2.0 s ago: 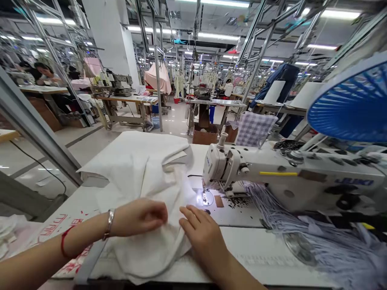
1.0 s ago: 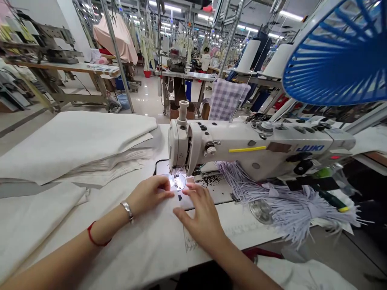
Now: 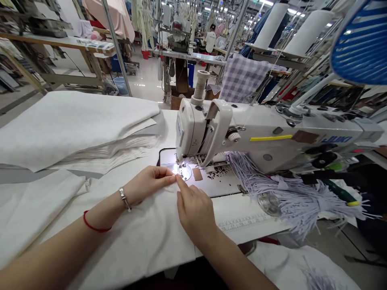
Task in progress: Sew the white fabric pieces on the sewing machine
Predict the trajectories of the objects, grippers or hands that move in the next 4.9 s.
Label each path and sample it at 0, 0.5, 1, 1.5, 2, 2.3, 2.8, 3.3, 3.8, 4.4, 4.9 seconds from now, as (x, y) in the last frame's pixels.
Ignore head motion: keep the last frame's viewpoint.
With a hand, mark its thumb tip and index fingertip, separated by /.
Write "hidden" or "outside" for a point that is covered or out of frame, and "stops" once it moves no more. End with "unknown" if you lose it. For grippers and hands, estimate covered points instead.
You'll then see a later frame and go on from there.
white fabric piece: (109, 230) (109, 230) (105, 233) (121, 224) (123, 223) (129, 213) (132, 211) (127, 212) (127, 212) (126, 210) (131, 209)
left hand: (181, 177)/(176, 185) (180, 178)/(174, 183) (178, 175)/(175, 185) (181, 178)/(178, 182) (178, 201)/(183, 187) (179, 199)/(183, 182) (179, 194)/(182, 178) (178, 199)/(181, 179) (177, 200)/(180, 180) (176, 196)/(180, 179) (176, 195)/(183, 181)
right hand: (182, 191)/(177, 175) (180, 183)/(177, 181) (181, 188)/(174, 180) (184, 194)/(181, 189) (183, 206)/(179, 190) (183, 205)/(181, 186) (182, 195)/(181, 181) (187, 176)/(189, 178) (187, 175)/(187, 178) (178, 180)/(186, 180) (182, 182)/(186, 190)

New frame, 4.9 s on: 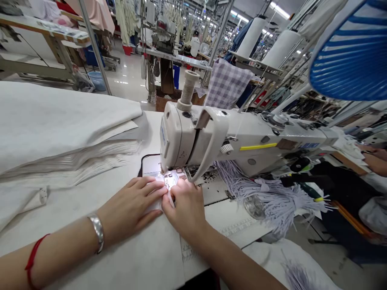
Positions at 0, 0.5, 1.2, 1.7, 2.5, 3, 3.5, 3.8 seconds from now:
white fabric piece: (103, 238) (97, 239) (93, 232) (93, 226) (89, 222) (87, 216) (87, 212) (87, 206)
left hand: (162, 211)/(170, 194) (162, 214)/(171, 198) (163, 225)/(170, 199) (163, 224)/(170, 199) (160, 225)/(169, 201) (162, 235)/(171, 202) (159, 227)/(169, 199) (156, 219)/(168, 199)

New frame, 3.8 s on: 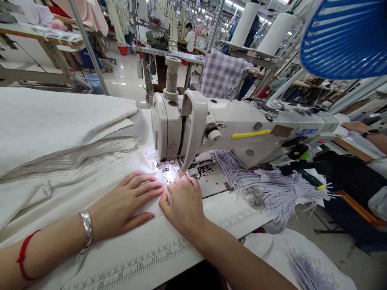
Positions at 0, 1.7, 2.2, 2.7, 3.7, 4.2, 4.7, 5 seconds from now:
white fabric piece: (85, 201) (21, 226) hidden hidden hidden hidden hidden hidden
white fabric piece: (51, 123) (51, 123) (51, 123) (51, 123) (47, 129) (89, 230) (48, 266) (76, 253)
left hand: (154, 212)/(165, 193) (145, 182)/(151, 183) unknown
right hand: (167, 192)/(169, 200) (148, 208)/(148, 206) unknown

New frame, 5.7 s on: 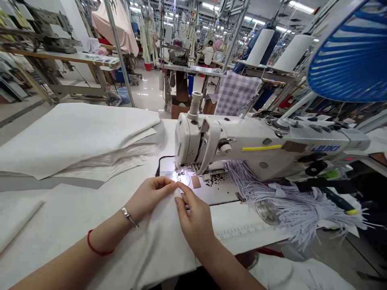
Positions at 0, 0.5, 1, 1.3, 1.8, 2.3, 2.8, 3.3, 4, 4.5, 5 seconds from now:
white fabric piece: (106, 238) (107, 237) (107, 235) (106, 237) (119, 234) (121, 231) (127, 225) (128, 219) (125, 221) stops
left hand: (180, 183)/(176, 191) (178, 186)/(175, 191) (179, 185)/(176, 191) (177, 184)/(175, 193) (179, 189)/(178, 193) (175, 192)/(180, 192) (177, 205)/(182, 191) (177, 199)/(182, 185) (175, 205)/(180, 184) (175, 204)/(180, 184) (173, 202)/(180, 189)
right hand: (180, 198)/(176, 184) (181, 188)/(176, 185) (180, 192)/(174, 189) (180, 196)/(171, 188) (185, 198)/(182, 198) (184, 201)/(178, 196) (183, 206)/(180, 195) (184, 198)/(180, 187) (185, 184)/(186, 185) (184, 181)/(184, 184) (171, 194)/(185, 194)

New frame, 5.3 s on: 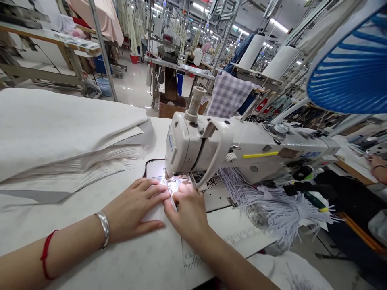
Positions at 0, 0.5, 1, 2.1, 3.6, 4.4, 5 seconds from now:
white fabric piece: (103, 242) (96, 246) (96, 243) (86, 238) (88, 216) (83, 211) (65, 215)
left hand: (165, 223)/(171, 199) (166, 222)/(173, 202) (166, 224)/(175, 203) (164, 239)/(170, 205) (157, 226)/(171, 207) (154, 199)/(168, 198) (153, 188)/(163, 187)
right hand: (169, 199)/(176, 211) (172, 201)/(174, 210) (172, 203)/(173, 211) (172, 207)/(174, 218) (174, 205)/(175, 215) (173, 194)/(173, 202) (173, 199)/(177, 210)

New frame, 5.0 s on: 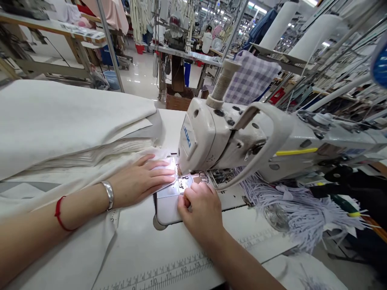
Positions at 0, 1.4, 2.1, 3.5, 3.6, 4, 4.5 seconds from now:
white fabric piece: (64, 119) (64, 119) (36, 123) (66, 281) (75, 264) (112, 254) (99, 258)

